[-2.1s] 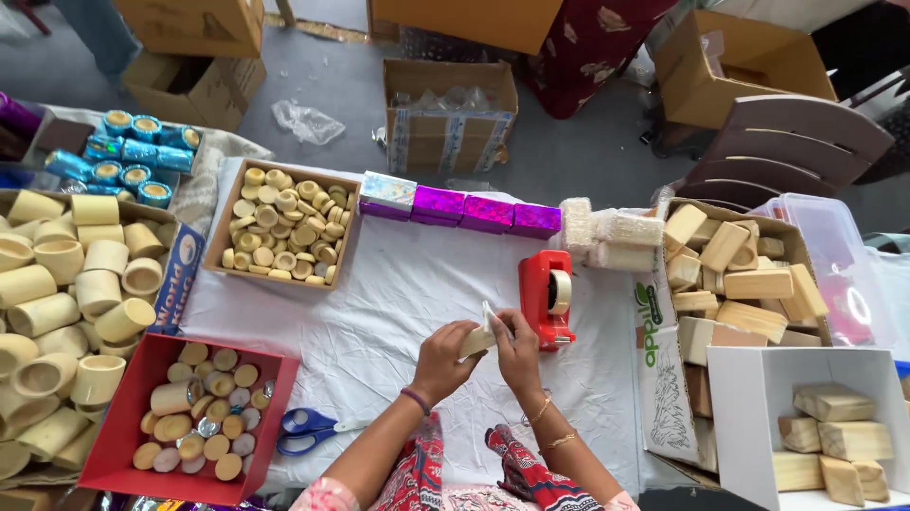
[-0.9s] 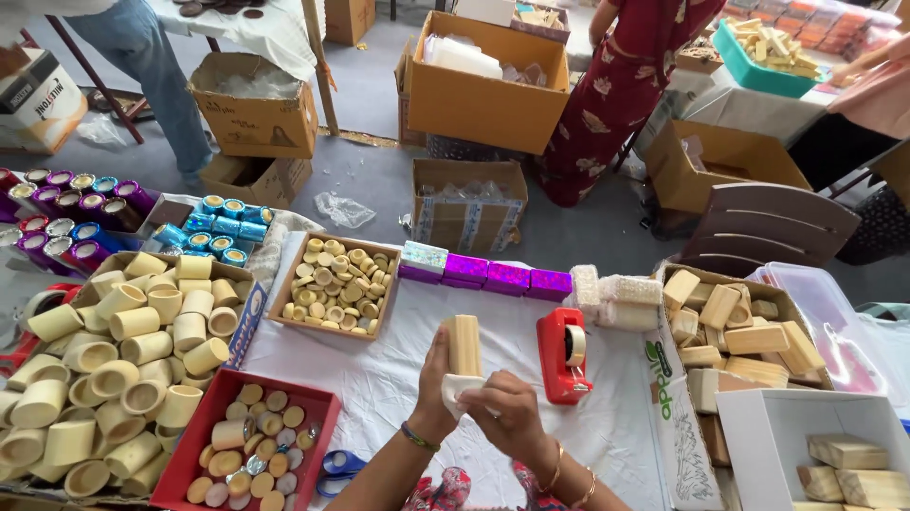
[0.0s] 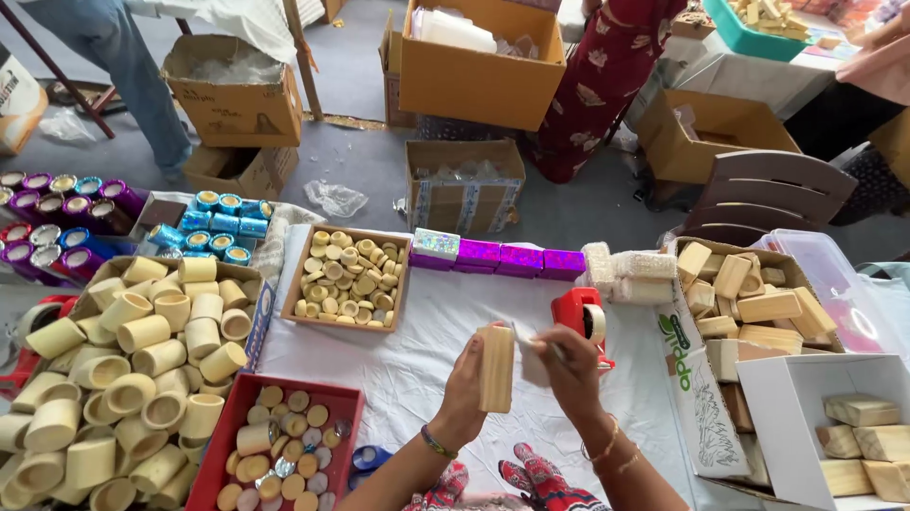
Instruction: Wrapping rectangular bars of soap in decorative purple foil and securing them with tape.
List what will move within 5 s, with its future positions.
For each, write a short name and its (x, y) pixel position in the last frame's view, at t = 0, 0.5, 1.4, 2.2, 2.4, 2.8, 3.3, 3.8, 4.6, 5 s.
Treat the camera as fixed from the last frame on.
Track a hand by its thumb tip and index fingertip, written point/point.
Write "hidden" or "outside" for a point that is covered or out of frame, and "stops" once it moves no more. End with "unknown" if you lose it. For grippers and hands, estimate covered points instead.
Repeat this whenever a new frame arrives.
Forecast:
rectangular wooden box with swivel lid: (496, 369) (496, 373) (505, 361) (504, 353) (480, 321) (491, 350) (494, 342) (493, 338) (470, 335) (503, 369)
small white cloth: (530, 355) (500, 354) (507, 321) (501, 298) (481, 359) (514, 325) (501, 329) (493, 354) (490, 361) (512, 326)
left hand: (475, 339)/(502, 330) (470, 336)/(498, 326) (487, 337)/(494, 324) (479, 321)/(496, 311) (453, 304)/(484, 299) (474, 323)/(503, 319) (478, 317)/(499, 303) (475, 318)/(505, 309) (447, 312)/(478, 306) (486, 335)/(506, 333)
right hand: (526, 349)/(526, 349) (503, 385)/(494, 372) (514, 332)/(514, 327) (510, 322)/(509, 324) (489, 369)/(493, 367) (530, 330)/(532, 330) (497, 355)/(502, 360) (491, 367)/(499, 371) (494, 366)/(499, 363) (503, 349)/(515, 350)

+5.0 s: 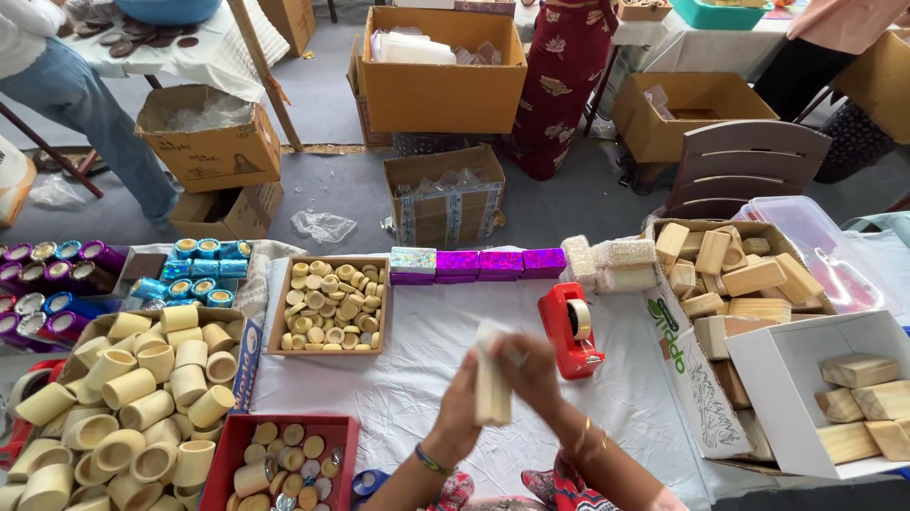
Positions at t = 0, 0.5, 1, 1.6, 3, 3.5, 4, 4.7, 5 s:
rectangular wooden box with swivel lid: (492, 385) (479, 368) (472, 358) (478, 381) (513, 395) (495, 381) (508, 407) (500, 393) (521, 405)
small white cloth: (493, 341) (477, 392) (471, 397) (501, 361) hidden (508, 414) (519, 383) (513, 406) (521, 366)
left hand: (469, 353)/(491, 347) (457, 346)/(482, 330) (451, 345)/(475, 337) (465, 364)/(465, 349) (503, 387)/(490, 371) (483, 383)/(482, 349) (490, 381)/(486, 349) (499, 372)/(492, 349) (516, 379)/(503, 354)
right hand: (487, 365)/(499, 365) (478, 404)/(486, 402) (480, 397)/(493, 398) (512, 350)/(494, 348) (534, 346)/(513, 362) (496, 423)/(480, 401) (528, 359)/(518, 309) (522, 384)/(524, 331) (532, 355)/(526, 306)

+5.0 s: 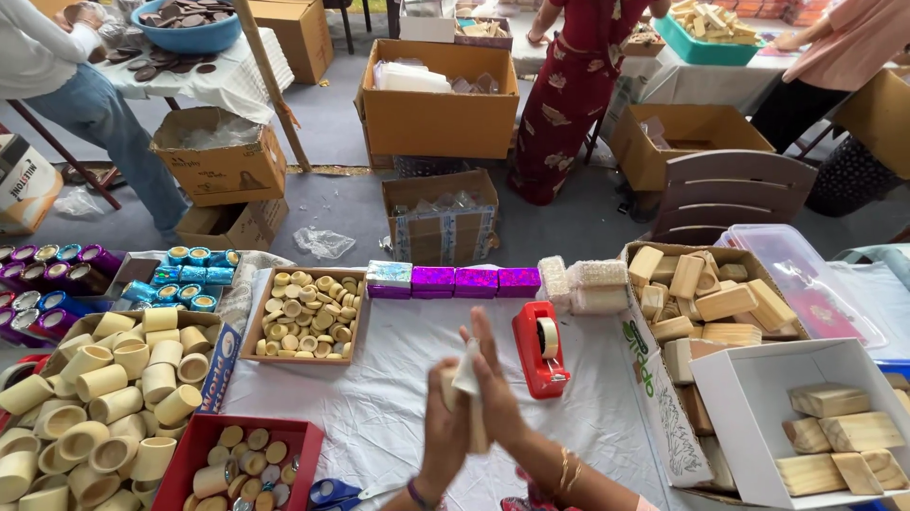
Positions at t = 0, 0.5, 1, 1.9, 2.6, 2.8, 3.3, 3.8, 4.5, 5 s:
rectangular wooden box with swivel lid: (466, 407) (436, 359) (446, 380) (485, 360) (471, 373) (469, 389) (455, 381) (438, 371) (454, 383) (426, 366)
small white cloth: (468, 369) (444, 395) (442, 366) (489, 305) (467, 317) (461, 350) (462, 353) (441, 372) (435, 347) (435, 380)
left hand: (461, 382)/(454, 358) (410, 345)/(431, 342) (425, 344)/(454, 351) (498, 397)/(494, 369) (514, 415)/(515, 390) (525, 437)/(518, 412) (407, 334)/(454, 332) (397, 333)/(454, 334) (404, 338)/(444, 339) (392, 327)/(429, 335)
right hand: (476, 358)/(479, 313) (457, 379)/(456, 338) (448, 358)/(451, 321) (495, 310)/(482, 319) (475, 316)/(466, 331) (467, 351)/(460, 364) (454, 356)/(449, 342) (441, 377)/(437, 371) (444, 347)/(440, 345) (439, 382)/(428, 377)

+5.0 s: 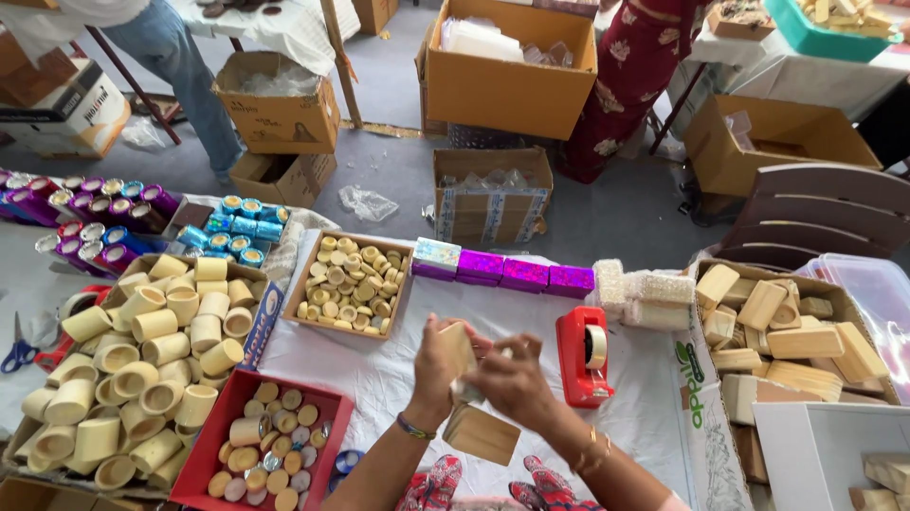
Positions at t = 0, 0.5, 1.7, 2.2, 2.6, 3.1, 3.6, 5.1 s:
rectangular wooden box with swivel lid: (458, 363) (464, 365) (463, 359) (453, 358) (485, 353) (492, 380) (500, 378) (487, 367)
small white cloth: (468, 383) (462, 364) (471, 363) (500, 397) (520, 376) (484, 351) (535, 387) (499, 369)
left hand: (427, 317)/(465, 331) (428, 322)/(479, 335) (414, 307)/(464, 327) (398, 286)/(440, 295) (481, 350)/(503, 346) (453, 346)/(486, 331) (522, 403)/(488, 322) (458, 340)/(487, 323)
right hand: (471, 386)/(461, 380) (474, 358)/(471, 352) (479, 362)/(476, 354) (491, 393)/(483, 377) (505, 374)/(504, 364) (486, 385)/(479, 375) (525, 362)/(520, 353) (515, 380)/(499, 362)

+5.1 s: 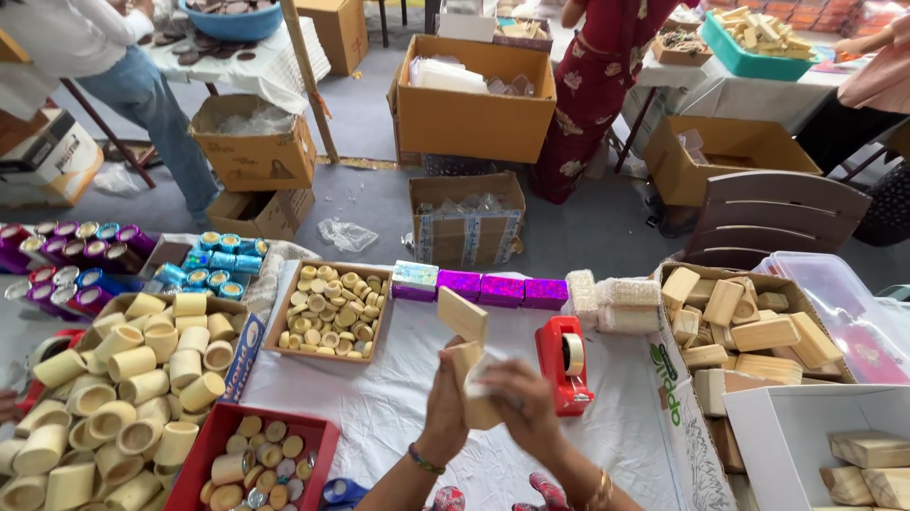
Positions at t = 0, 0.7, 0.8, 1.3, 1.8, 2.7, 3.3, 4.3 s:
rectangular wooden box with swivel lid: (472, 380) (468, 385) (471, 382) (477, 387) (460, 398) (462, 411) (465, 407) (466, 401)
small white cloth: (482, 379) (480, 405) (480, 417) (488, 429) (476, 425) (472, 418) (477, 382) (498, 437)
left hand: (441, 355)/(469, 337) (462, 348)/(470, 345) (453, 350)/(464, 342) (463, 368)/(467, 353) (437, 361)/(447, 355) (438, 375)/(459, 368) (463, 371)/(475, 374) (467, 387)/(459, 381)
right hand: (499, 389)/(482, 372) (483, 426)/(472, 412) (477, 410)/(469, 405) (474, 402)/(463, 405) (469, 413)/(462, 410) (474, 411)/(466, 402) (479, 407)/(469, 397) (485, 418)/(481, 419)

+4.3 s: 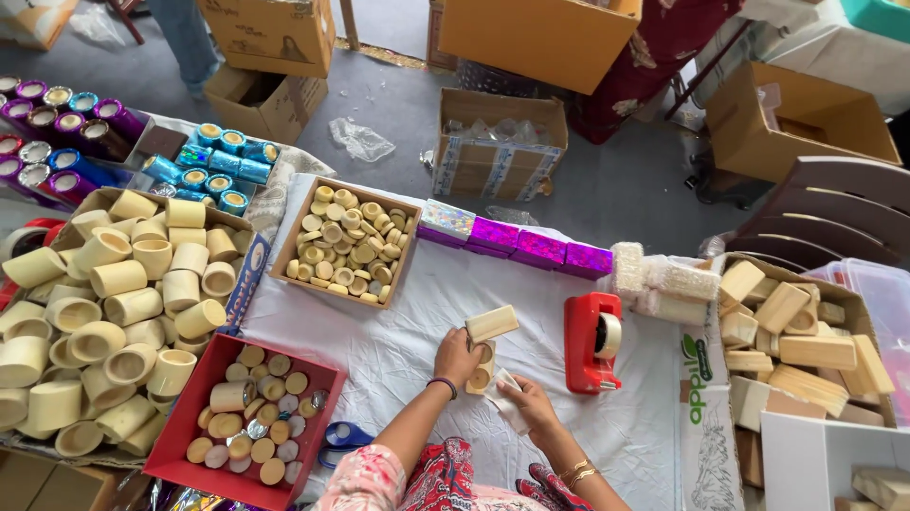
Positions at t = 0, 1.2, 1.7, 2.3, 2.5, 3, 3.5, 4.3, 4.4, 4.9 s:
small white cloth: (509, 403) (470, 329) (481, 344) (483, 356) (491, 357) (495, 353) (488, 367) (493, 360) (493, 359) (505, 353)
small round wooden cap: hidden (440, 318) (467, 345) hidden hidden hidden hidden hidden hidden (469, 332)
left hand: (481, 344)/(473, 336) (433, 320)/(443, 316) (463, 351)/(471, 342) (472, 354)/(481, 339) (482, 353)/(492, 340) (483, 348)/(493, 335) (474, 333)/(500, 344) (517, 336)/(517, 325) (506, 331)/(511, 337) (454, 298)/(484, 317)
right hand: (499, 382)/(493, 380) (474, 341)/(473, 324) (487, 359)/(480, 337) (498, 374)/(490, 351) (501, 367)/(495, 349) (508, 362)/(502, 342) (495, 383)/(494, 370) (501, 337)/(494, 334) (497, 343)/(487, 339) (515, 373)/(499, 344)

